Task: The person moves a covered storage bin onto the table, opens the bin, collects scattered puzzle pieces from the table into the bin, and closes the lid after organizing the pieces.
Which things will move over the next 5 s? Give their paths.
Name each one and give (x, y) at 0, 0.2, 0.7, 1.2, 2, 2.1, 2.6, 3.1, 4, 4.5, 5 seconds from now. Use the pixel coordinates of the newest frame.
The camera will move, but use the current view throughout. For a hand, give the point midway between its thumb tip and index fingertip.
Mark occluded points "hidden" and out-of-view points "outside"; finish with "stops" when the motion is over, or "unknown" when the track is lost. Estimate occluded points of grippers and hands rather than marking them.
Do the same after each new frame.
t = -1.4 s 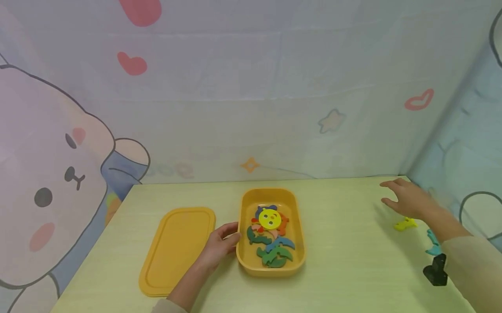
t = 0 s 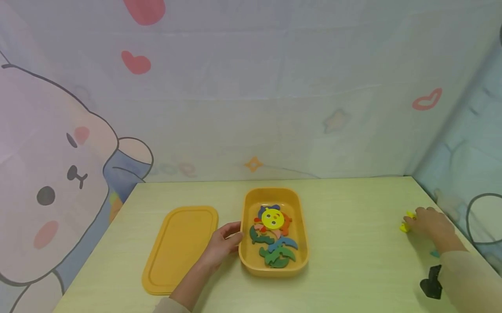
yellow curved puzzle piece: (408, 222) (407, 221) (406, 223) (403, 222) (398, 220) (397, 220) (398, 221) (392, 220) (378, 211) (363, 206) (349, 203)

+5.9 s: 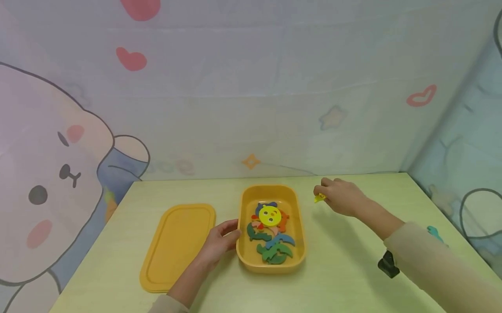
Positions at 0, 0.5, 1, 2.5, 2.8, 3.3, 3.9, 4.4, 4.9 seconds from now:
yellow curved puzzle piece: (320, 198) (305, 205) (290, 210) (266, 227) (265, 229) (273, 237) stops
right hand: (315, 197) (301, 203) (287, 208) (262, 221) (263, 222) (261, 224) (270, 220) (290, 213) (312, 204)

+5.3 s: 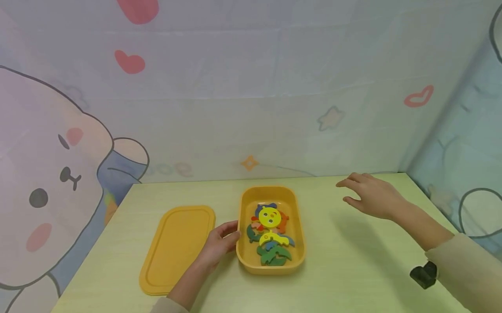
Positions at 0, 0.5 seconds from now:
right hand: (334, 192) (362, 190)

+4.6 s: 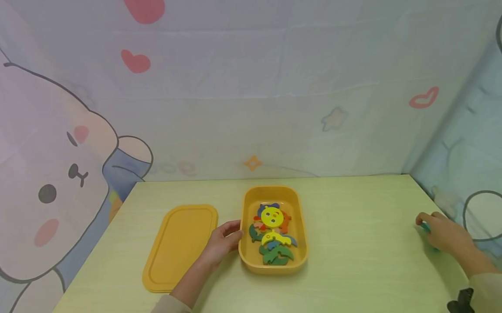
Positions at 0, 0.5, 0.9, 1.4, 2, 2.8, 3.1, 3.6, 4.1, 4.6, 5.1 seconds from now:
teal curved puzzle piece: (428, 234) (414, 227) (397, 220) (378, 215) (352, 206) (322, 203) (312, 205) hidden hidden hidden hidden
right hand: (409, 225) (393, 218) (378, 212) (363, 210) (342, 205) (314, 202) (304, 202) (287, 205) (278, 210) (269, 219) (264, 220)

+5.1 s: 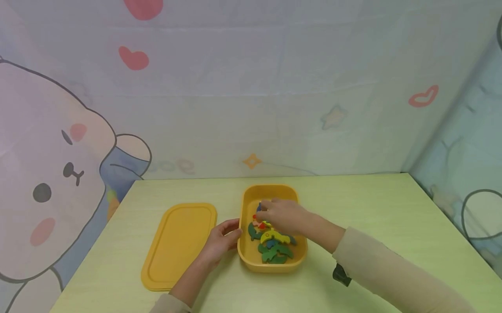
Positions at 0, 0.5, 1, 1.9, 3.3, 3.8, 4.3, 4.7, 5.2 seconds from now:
teal curved puzzle piece: hidden hidden (267, 228) hidden hidden (276, 222) stops
left hand: (240, 220) (240, 220) (240, 220) (239, 220) (208, 218) (193, 220) (177, 223) (166, 225) (157, 233)
right hand: (262, 220) (262, 220) (258, 218) (258, 217) (234, 216) (222, 218) (211, 219) (204, 225) (201, 230)

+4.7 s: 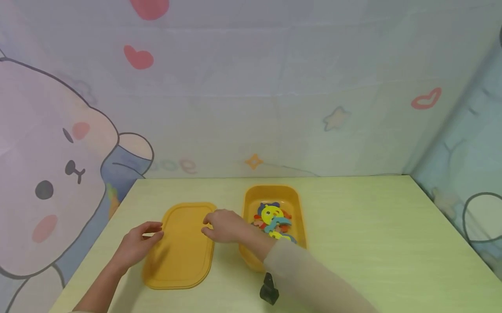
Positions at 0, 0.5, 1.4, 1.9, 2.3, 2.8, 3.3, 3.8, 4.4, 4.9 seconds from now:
yellow plastic bin lid: (181, 245) (181, 245) (181, 245) (181, 244) (180, 245) (176, 247) (174, 245) (171, 242) (169, 236) (171, 232)
left hand: (168, 224) (158, 232) (159, 236) (160, 234) (158, 236) (153, 239) (150, 238) (145, 234) (145, 229) (147, 225)
right hand: (205, 224) (203, 229) (207, 240) (205, 237) (206, 230) (208, 229) (206, 227) (205, 224) (207, 219) (209, 216)

